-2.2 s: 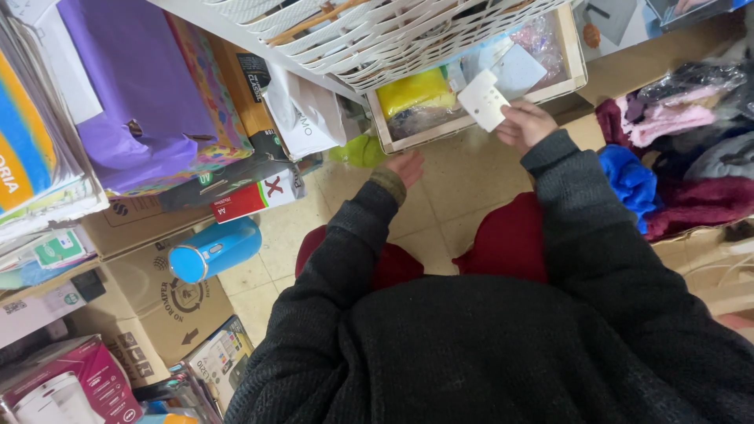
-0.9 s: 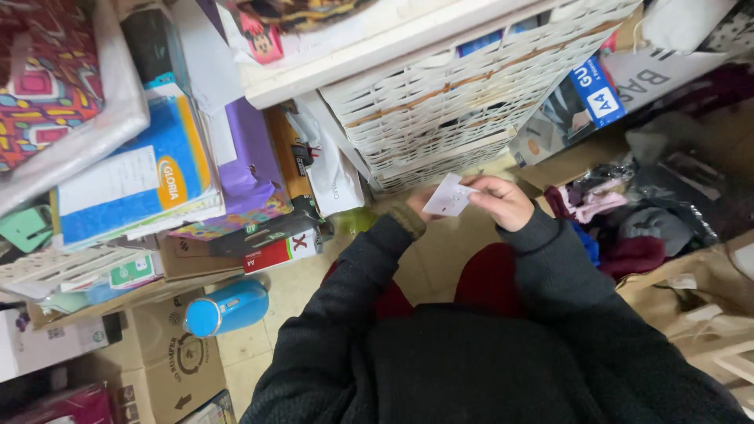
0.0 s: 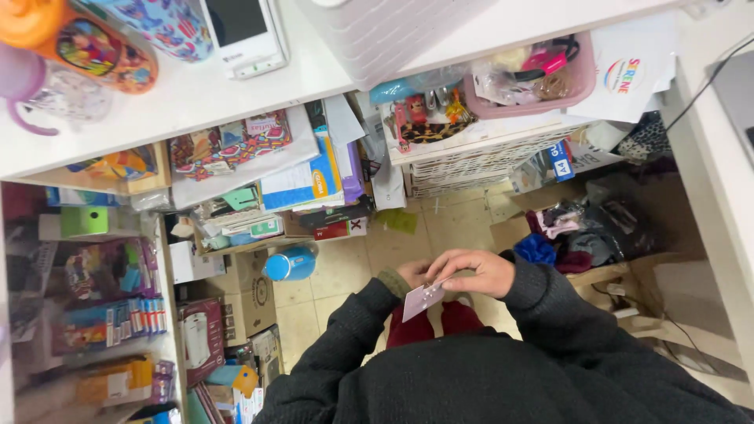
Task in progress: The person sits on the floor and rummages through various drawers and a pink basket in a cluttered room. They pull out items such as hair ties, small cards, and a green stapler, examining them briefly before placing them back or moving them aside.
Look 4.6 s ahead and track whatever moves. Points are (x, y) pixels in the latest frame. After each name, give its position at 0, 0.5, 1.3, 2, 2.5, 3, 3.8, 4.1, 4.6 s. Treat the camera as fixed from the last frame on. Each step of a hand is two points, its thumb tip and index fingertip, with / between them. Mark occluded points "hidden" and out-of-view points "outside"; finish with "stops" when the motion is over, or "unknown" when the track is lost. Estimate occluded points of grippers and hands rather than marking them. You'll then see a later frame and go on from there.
small white earring card: (422, 300) (499, 418) (728, 125) outside outside stops
pink basket of hair accessories: (529, 77) (529, 77) (529, 77) (563, 82) (568, 80) (559, 75) (587, 85) stops
yellow item in clear bag: (509, 59) (509, 59) (509, 59) (509, 59) (509, 59) (509, 59) (509, 59) (536, 70) (533, 63)
white paper sheet: (624, 71) (624, 71) (624, 71) (624, 71) (624, 71) (624, 71) (649, 90) (648, 94) (645, 96)
left hand: (437, 277)/(441, 270) (433, 266)/(438, 251) (478, 211)/(479, 194) (498, 114)/(481, 112) (496, 107)/(489, 100) (485, 107)/(481, 103) (495, 100)/(479, 91) (489, 71)/(489, 81) (439, 45)/(451, 42)
right hand: (449, 285)/(442, 286) (490, 279)/(481, 275) (623, 116)/(635, 107) (619, 70)/(627, 67) (640, 88)/(631, 83) (595, 114)/(638, 103) (624, 111)/(590, 105) (624, 110)/(589, 104) (625, 105)/(589, 101)

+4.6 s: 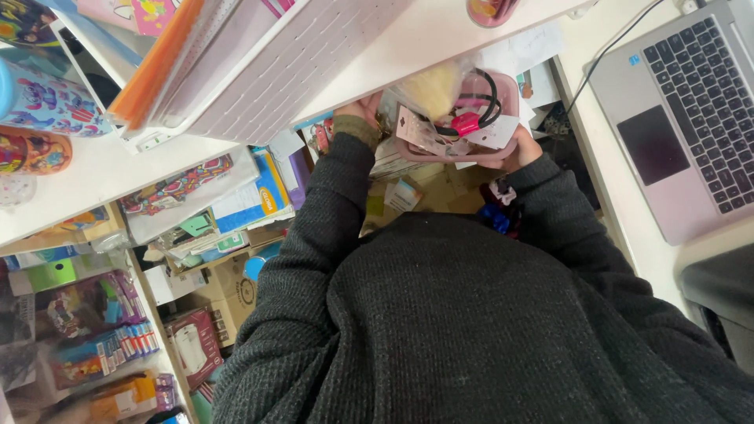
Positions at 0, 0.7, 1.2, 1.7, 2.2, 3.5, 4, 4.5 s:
pink basket of hair accessories: (457, 118) (456, 117) (429, 120) (423, 119) (419, 128) (366, 157) (363, 153) (341, 172)
yellow item in clear bag: (426, 90) (377, 112) hidden hidden hidden hidden hidden hidden
white paper sheet: (522, 115) (518, 118) (477, 160) (467, 172) (494, 157) (482, 101) (457, 92) (441, 93)
left hand: (342, 79)/(354, 72) (379, 136)/(360, 121) (378, 140)/(388, 138) (373, 137)/(377, 135) (363, 153)/(372, 146) (323, 188)/(331, 176) (325, 185)/(332, 171) (312, 200)/(316, 179)
right hand: (506, 126)/(481, 118) (504, 121)/(475, 116) (483, 120)/(454, 125) (494, 117)/(491, 113) (511, 161)/(506, 149) (519, 93)/(515, 77) (491, 99)/(509, 75) (446, 129)/(440, 122)

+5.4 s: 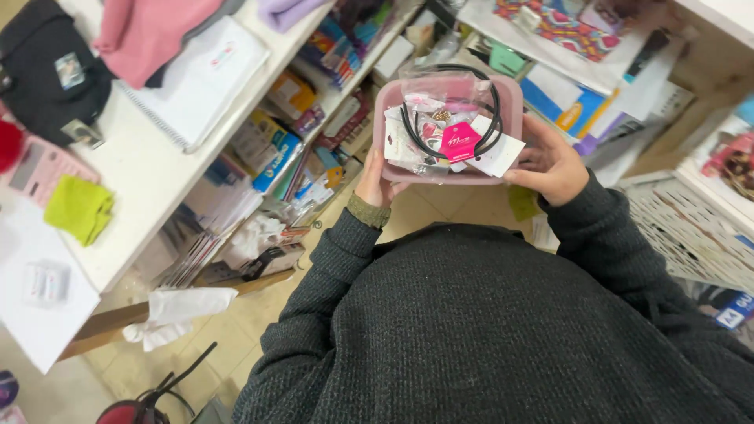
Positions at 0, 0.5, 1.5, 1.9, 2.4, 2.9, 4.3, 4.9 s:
small white earring card: (496, 148) (496, 148) (496, 148) (496, 148) hidden hidden (234, 33) (240, 67)
pink basket of hair accessories: (448, 128) (212, 78) (154, 60) stops
black headbands with pink tag: (454, 122) (454, 122) (454, 122) (257, 64) (248, 54) (273, 26) outside outside
left hand: (376, 149)/(386, 133) (216, 130)/(212, 104) (206, 114)/(202, 75) (202, 74)/(193, 58) (179, 62)/(162, 40) (212, 87)/(206, 78) (224, 92)/(233, 70) (240, 70)/(250, 44)
right hand: (510, 176)/(516, 113) (333, 77)/(327, 47) (269, 84)/(234, 57) (236, 93)/(192, 35) (217, 54)/(181, 24) (236, 40)/(227, 21) (237, 11)/outside (229, 12)/outside

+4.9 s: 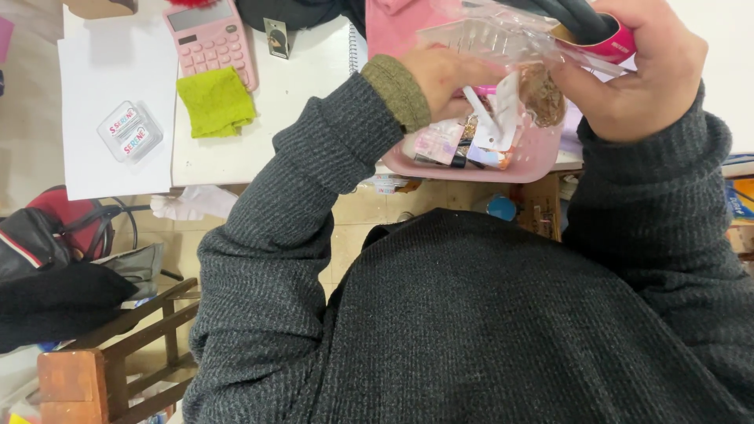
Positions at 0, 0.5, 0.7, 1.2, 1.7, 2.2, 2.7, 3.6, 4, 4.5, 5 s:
small white earring card: (501, 114) (484, 139) (484, 139) (484, 139) (484, 139) (484, 139) hidden hidden hidden hidden hidden
black headbands with pink tag: (583, 26) (572, 36) (573, 36) (574, 39) (562, 41) (557, 37) (444, 101) (434, 116) (432, 106) (425, 74) (415, 108)
left hand: (469, 101)/(505, 76) (439, 120)/(445, 103) (440, 114)/(440, 103) (439, 111)/(452, 76) (432, 137)/(415, 126) (421, 70)/(415, 68) (323, 80)/(336, 60) (372, 132)/(346, 82) (424, 145)/(418, 95) (388, 106)/(389, 68) (398, 161)/(376, 81)
right hand: (573, 62)/(596, 23) (565, 74)/(589, 48) (566, 72)/(588, 43) (570, 79)/(590, 52) (557, 77)/(575, 48) (553, 75)/(572, 48) (482, 121)/(466, 106) (502, 141)/(490, 111) (483, 112)/(476, 87) (502, 74)/(507, 71) (487, 118)/(480, 104)

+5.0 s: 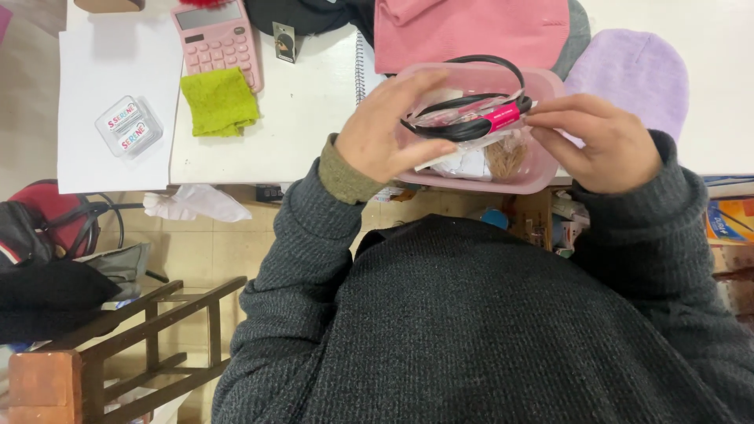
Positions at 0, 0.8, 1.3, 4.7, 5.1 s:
pink basket of hair accessories: (477, 127) (481, 112) (529, 97) (404, 43) (411, 45)
left hand: (447, 157)/(443, 77) (380, 123)/(374, 82) (390, 90)/(401, 48) outside outside
right hand: (539, 133)/(536, 118) (573, 140)/(582, 88) (652, 129)/(633, 62) (528, 125)/(528, 128) (539, 130)/(534, 135)

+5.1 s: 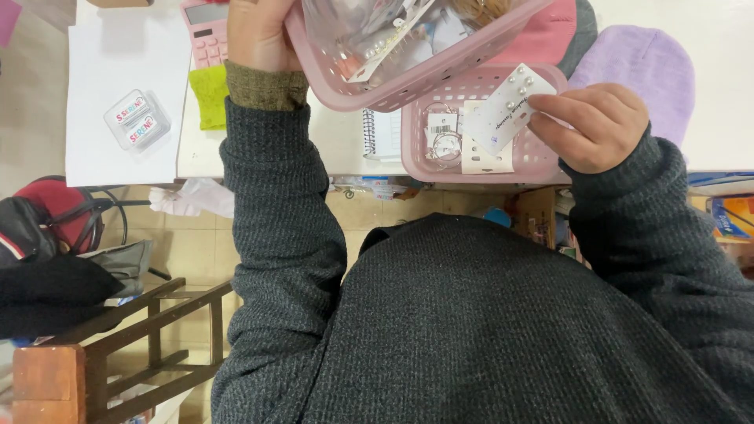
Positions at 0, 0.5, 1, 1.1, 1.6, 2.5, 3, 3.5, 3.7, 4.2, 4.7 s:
pink basket of hair accessories: (415, 32) (433, 40) (444, 46) (444, 47) (463, 56) (513, 95) (482, 124) (479, 121) (486, 117) (482, 117) (580, 157)
pink basket of jewelry: (484, 127) (484, 127) (484, 127) (484, 127) (484, 127) (484, 127) (484, 127) (484, 127) (484, 127) (494, 168) (697, 242)
white card of pearl earrings: (510, 108) (530, 104) (543, 105) (549, 102) (539, 119) (705, 60) (571, 119) (491, 165) (474, 158) (489, 177) (489, 177)
left hand: outside outside outside outside outside (429, 44)/(442, 31) (424, 78)/(433, 62) (405, 84)/(404, 47) (401, 96)/(386, 64) (413, 147)/(395, 105) (486, 176)/(471, 121)
right hand: (546, 115)/(540, 119) (556, 110)/(560, 112) (566, 104)/(570, 104) (570, 101)/(575, 103) (565, 114)/(565, 113) (722, 84)/(732, 65) (602, 114)/(606, 108) (513, 168)/(503, 157) (497, 166)/(485, 151) (561, 145)/(575, 109) (681, 212)/(702, 161)

